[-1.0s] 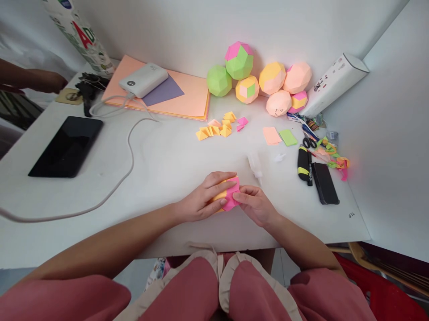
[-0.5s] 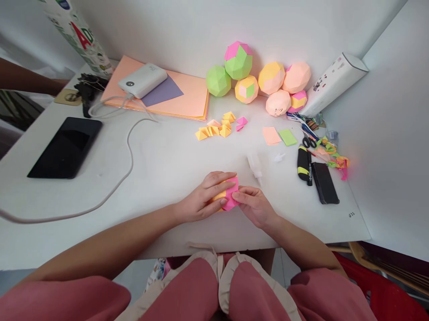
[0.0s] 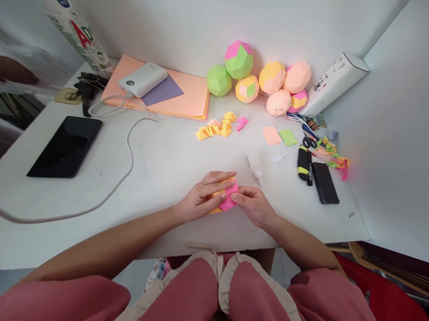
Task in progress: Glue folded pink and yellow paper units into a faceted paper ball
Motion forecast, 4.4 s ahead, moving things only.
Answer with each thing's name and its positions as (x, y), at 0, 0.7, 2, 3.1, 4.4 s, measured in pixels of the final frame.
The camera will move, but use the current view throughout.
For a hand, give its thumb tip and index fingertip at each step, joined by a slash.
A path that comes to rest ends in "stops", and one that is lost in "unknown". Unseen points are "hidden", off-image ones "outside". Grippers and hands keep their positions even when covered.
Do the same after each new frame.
pink and yellow faceted paper ball: (225, 195) (226, 189) (231, 194) (232, 187) (226, 211)
left hand: (224, 194)/(240, 184) (226, 201)/(230, 167) (227, 215)/(227, 169) (226, 206)/(226, 167) (224, 208)/(228, 205)
right hand: (233, 194)/(235, 201) (236, 190)/(236, 193) (245, 196)/(231, 190) (241, 192)/(235, 179) (239, 199)/(234, 189)

